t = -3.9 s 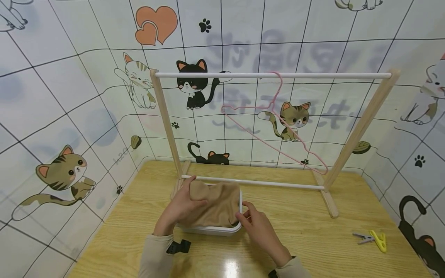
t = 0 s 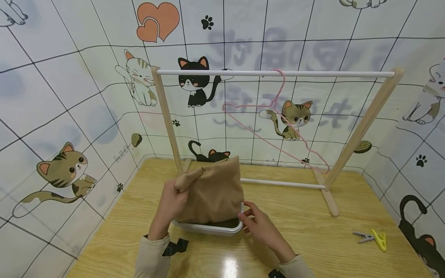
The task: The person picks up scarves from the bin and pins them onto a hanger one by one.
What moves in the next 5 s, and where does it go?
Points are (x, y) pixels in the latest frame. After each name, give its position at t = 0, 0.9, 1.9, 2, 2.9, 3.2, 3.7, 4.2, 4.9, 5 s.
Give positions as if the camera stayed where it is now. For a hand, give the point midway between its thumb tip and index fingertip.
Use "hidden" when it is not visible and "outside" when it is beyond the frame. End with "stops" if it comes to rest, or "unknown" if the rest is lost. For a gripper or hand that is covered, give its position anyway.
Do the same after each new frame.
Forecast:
right hand: (242, 208) (265, 193) (312, 178) (314, 178) (339, 172) (338, 166) (332, 157) (323, 152) (314, 153) (313, 153)

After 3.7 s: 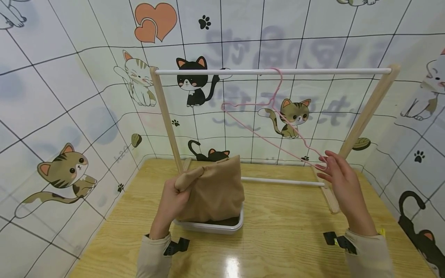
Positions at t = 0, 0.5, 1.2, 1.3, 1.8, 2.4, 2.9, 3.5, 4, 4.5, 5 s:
right hand: (330, 155) (321, 150) (312, 151) (311, 150) (307, 151) stops

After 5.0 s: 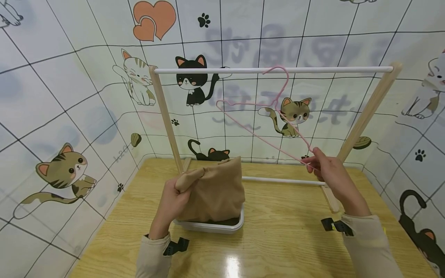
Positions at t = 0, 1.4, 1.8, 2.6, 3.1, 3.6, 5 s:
tan scarf: (213, 191) (213, 188) (215, 186) (221, 185) (221, 184) (222, 182) (216, 195)
pink wire hanger: (273, 122) (252, 140) (243, 144) (226, 160) stops
left hand: (203, 178) (204, 171) (208, 167) (220, 160) (223, 154) (223, 150) (206, 165)
right hand: (311, 157) (302, 171) (295, 173) (282, 185) (281, 192) (279, 191) (280, 188)

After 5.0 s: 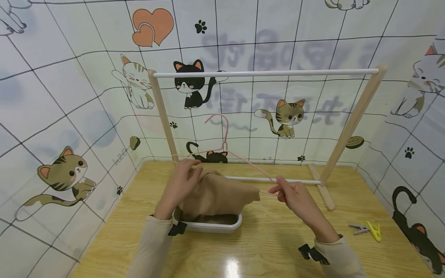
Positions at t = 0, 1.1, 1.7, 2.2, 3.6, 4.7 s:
left hand: (205, 165) (197, 172) (200, 175) (202, 188) (198, 174) (201, 190)

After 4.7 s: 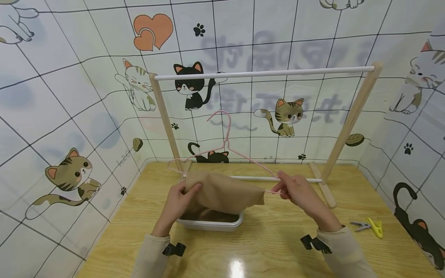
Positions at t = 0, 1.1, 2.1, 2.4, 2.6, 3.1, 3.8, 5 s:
tan scarf: (218, 195) (208, 190) (210, 187) (210, 187) (210, 191) (215, 195) (225, 192) (253, 171)
pink wire hanger: (226, 161) (228, 157) (227, 156) (227, 158) (228, 160) (239, 158) (257, 158) (290, 139)
left hand: (202, 189) (190, 160) (198, 163) (201, 162) (199, 169) (193, 164) (181, 191) (178, 195)
right hand: (278, 184) (280, 182) (278, 184) (278, 188) (281, 187) (295, 191) (311, 193) (351, 185)

